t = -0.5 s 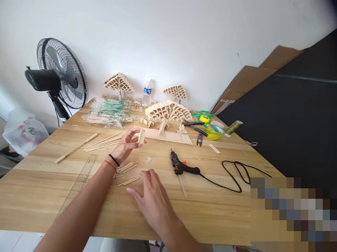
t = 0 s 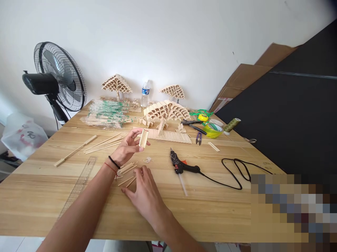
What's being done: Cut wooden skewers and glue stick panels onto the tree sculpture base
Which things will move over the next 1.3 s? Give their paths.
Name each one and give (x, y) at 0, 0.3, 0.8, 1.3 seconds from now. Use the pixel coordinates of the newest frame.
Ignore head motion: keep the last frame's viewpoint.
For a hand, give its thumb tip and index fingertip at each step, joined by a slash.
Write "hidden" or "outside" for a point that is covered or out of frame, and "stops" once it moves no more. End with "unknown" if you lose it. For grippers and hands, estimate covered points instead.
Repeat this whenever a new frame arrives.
small glued stick panel: (143, 139) (147, 142) (160, 151) (169, 162)
short wooden stick: (131, 183) (141, 186) (183, 158) (176, 162)
left hand: (144, 151)/(144, 131) (148, 154)/(148, 133) (160, 164)/(159, 143) (168, 174)/(170, 153)
right hand: (124, 189)/(131, 175) (135, 201)/(140, 180) (179, 165)/(181, 149) (171, 172)/(177, 154)

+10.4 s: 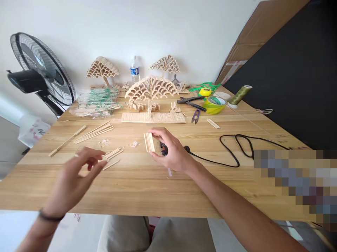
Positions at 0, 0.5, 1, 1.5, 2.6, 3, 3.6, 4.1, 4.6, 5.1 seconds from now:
small glued stick panel: (149, 142) (148, 143) (135, 132) (138, 132) (142, 134) (142, 134) (143, 135) (144, 136) (145, 137) (146, 138)
black hot glue gun: (165, 149) (165, 149) (165, 149) (173, 132) (171, 138) (172, 138) (172, 137) (173, 136) (174, 135) (176, 135)
right hand: (151, 153)/(147, 133) (147, 159)/(150, 131) (170, 144)/(170, 140) (168, 140)/(170, 138) (160, 143)/(165, 148) (160, 143)/(166, 148) (161, 143)/(163, 148) (159, 142)/(166, 146) (161, 139)/(171, 146) (164, 139)/(171, 145)

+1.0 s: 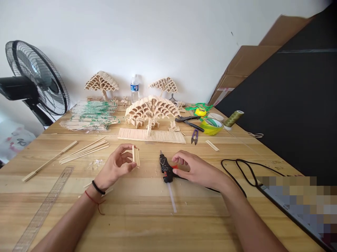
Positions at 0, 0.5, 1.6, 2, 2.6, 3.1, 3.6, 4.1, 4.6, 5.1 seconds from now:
small glued stick panel: (135, 155) (138, 156) (143, 158) (143, 158) (144, 159) (146, 161) (147, 163) (147, 164) (148, 165) (141, 158)
black hot glue gun: (168, 169) (177, 157) (177, 166) (177, 166) (178, 165) (178, 164) (179, 162) (181, 161) (181, 160) (176, 156)
left hand: (138, 162)/(136, 149) (141, 165)/(137, 148) (146, 169)/(143, 151) (146, 169)/(143, 151) (147, 171)/(144, 151) (148, 174)/(146, 152) (149, 176)/(147, 153) (149, 178)/(148, 153) (148, 180)/(149, 154) (141, 169)/(142, 149)
right hand: (173, 170)/(172, 165) (171, 165)/(173, 164) (164, 172)/(169, 176) (164, 172)/(170, 177) (166, 172)/(167, 175) (164, 170)/(170, 174) (165, 167)/(175, 174) (167, 166)/(174, 171) (168, 165)/(174, 169) (165, 160)/(170, 165)

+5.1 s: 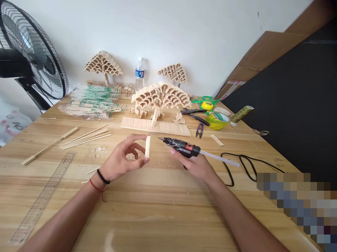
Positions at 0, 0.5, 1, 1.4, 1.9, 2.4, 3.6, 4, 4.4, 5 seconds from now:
small glued stick panel: (147, 147) (117, 128) (96, 122) (111, 128) (146, 151) (157, 162) (159, 162) (160, 164) (160, 165) (158, 162)
short wooden stick: hidden (104, 184) (104, 184) (103, 191) (166, 154) (164, 162) (163, 161) hidden hidden hidden
black hot glue gun: (183, 148) (168, 159) (168, 156) stops
left hand: (148, 159)/(149, 139) (119, 131)/(116, 126) (96, 124)/(101, 120) (111, 133)/(113, 120) (149, 164)/(147, 142) (161, 178)/(160, 151) (160, 178)/(161, 150) (160, 180)/(162, 151) (160, 181)/(162, 153) (154, 171)/(162, 151)
right hand: (171, 151)/(176, 156) (175, 165)/(170, 157) (93, 190)/(107, 174) (98, 199)/(100, 182) (166, 169)/(169, 146) (164, 177)/(171, 154) (161, 176)/(169, 152) (161, 179)/(169, 153) (161, 179)/(169, 154) (172, 156)/(166, 153)

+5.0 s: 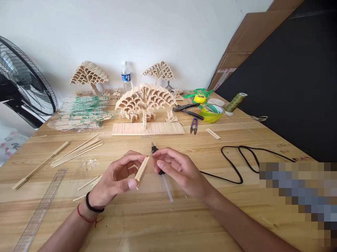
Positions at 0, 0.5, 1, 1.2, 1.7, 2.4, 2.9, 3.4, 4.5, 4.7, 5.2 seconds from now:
small glued stick panel: (142, 172) (153, 177) (151, 182) (150, 184) (149, 189) (153, 176) (158, 178) (155, 186) (155, 197) (153, 170) (155, 157)
left hand: (136, 183)/(147, 159) (147, 198)/(151, 158) (150, 178)/(151, 174) (149, 176)/(149, 178) (142, 168)/(144, 174) (145, 173)/(148, 176) (145, 173)/(148, 167) (148, 176)/(154, 173) (145, 177)/(147, 185) (128, 161)/(126, 171) (145, 169)/(135, 175)
right hand: (157, 163)/(153, 159) (157, 168)/(157, 164) (152, 173)/(154, 168) (151, 175)/(153, 170) (150, 179)/(151, 174) (156, 166)/(154, 163) (157, 167)/(154, 155) (151, 173)/(149, 163) (152, 184)/(147, 170) (157, 165)/(154, 162) (160, 157)/(163, 157)

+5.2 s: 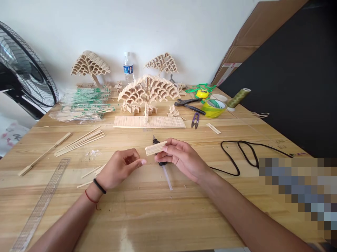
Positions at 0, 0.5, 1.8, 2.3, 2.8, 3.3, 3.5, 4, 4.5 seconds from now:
small glued stick panel: (156, 148) (150, 157) (150, 154) (151, 159) (151, 156) (151, 157) (151, 159) (152, 154) (151, 156)
left hand: (147, 159)/(137, 164) (148, 158)/(150, 162) (147, 156)/(151, 154) (147, 159)/(151, 157) (147, 159)/(149, 156) (147, 159)/(154, 156) (147, 162)/(154, 157) (150, 160)/(151, 150) (153, 162)/(150, 151)
right hand: (162, 147)/(164, 148) (154, 157)/(156, 155) (157, 152)/(152, 151) (154, 158)/(153, 157) (155, 156)/(153, 153) (154, 159)/(153, 158) (156, 160)/(156, 160) (158, 156)/(157, 156) (156, 159)/(153, 159)

